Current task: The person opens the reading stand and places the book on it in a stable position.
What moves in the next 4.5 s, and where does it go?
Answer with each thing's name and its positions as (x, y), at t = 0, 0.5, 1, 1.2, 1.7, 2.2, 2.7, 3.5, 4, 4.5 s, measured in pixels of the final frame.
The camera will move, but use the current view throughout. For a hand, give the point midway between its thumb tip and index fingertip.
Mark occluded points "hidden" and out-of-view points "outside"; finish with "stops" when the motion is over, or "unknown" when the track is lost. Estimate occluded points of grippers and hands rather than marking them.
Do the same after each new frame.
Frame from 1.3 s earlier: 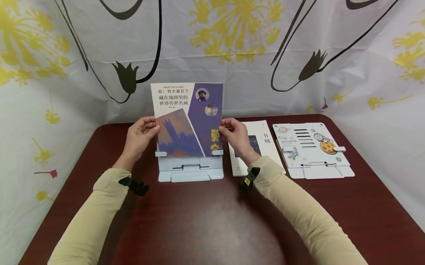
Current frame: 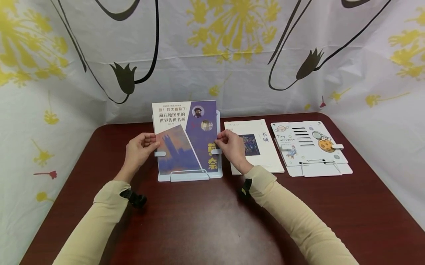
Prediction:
left hand: (162, 139) (161, 141) (160, 141) (158, 135) (200, 137) (246, 152) (285, 161) (308, 166) stops
right hand: (220, 139) (220, 140) (223, 138) (229, 134) (262, 132) (312, 143) (350, 157) (345, 164) (342, 167) (342, 167)

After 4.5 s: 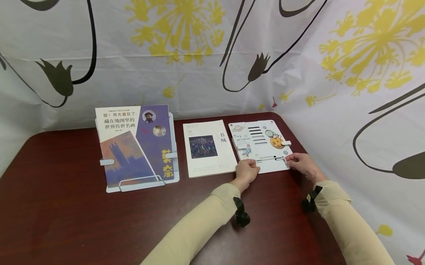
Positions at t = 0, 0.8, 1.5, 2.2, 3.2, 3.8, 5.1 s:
left hand: (263, 165) (263, 165) (262, 167) (264, 172) (239, 144) (238, 140) (238, 139)
right hand: (290, 162) (292, 162) (293, 164) (296, 169) (298, 142) (292, 135) (287, 138)

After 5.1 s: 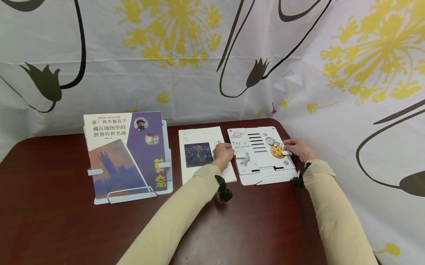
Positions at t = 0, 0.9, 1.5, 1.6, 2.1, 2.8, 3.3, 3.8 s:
white reading stand with astronaut cartoon: (261, 152) (263, 148) (264, 147) stops
left hand: (235, 146) (239, 145) (240, 143) (240, 144) (240, 143) (242, 142) (241, 140) (242, 119)
right hand: (287, 145) (290, 142) (293, 141) (293, 141) (293, 141) (297, 141) (299, 143) (301, 145)

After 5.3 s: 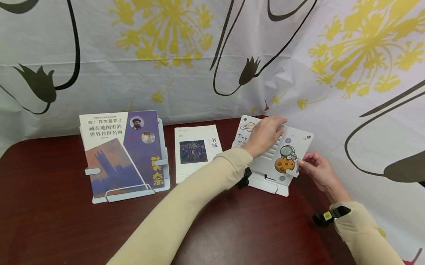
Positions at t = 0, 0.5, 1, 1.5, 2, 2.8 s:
white reading stand with astronaut cartoon: (272, 151) (274, 155) (280, 163) (282, 165) (273, 161) (268, 161)
left hand: (290, 125) (297, 133) (305, 143) (308, 149) (302, 149) (295, 150)
right hand: (304, 160) (308, 170) (311, 184) (310, 190) (293, 190) (284, 190)

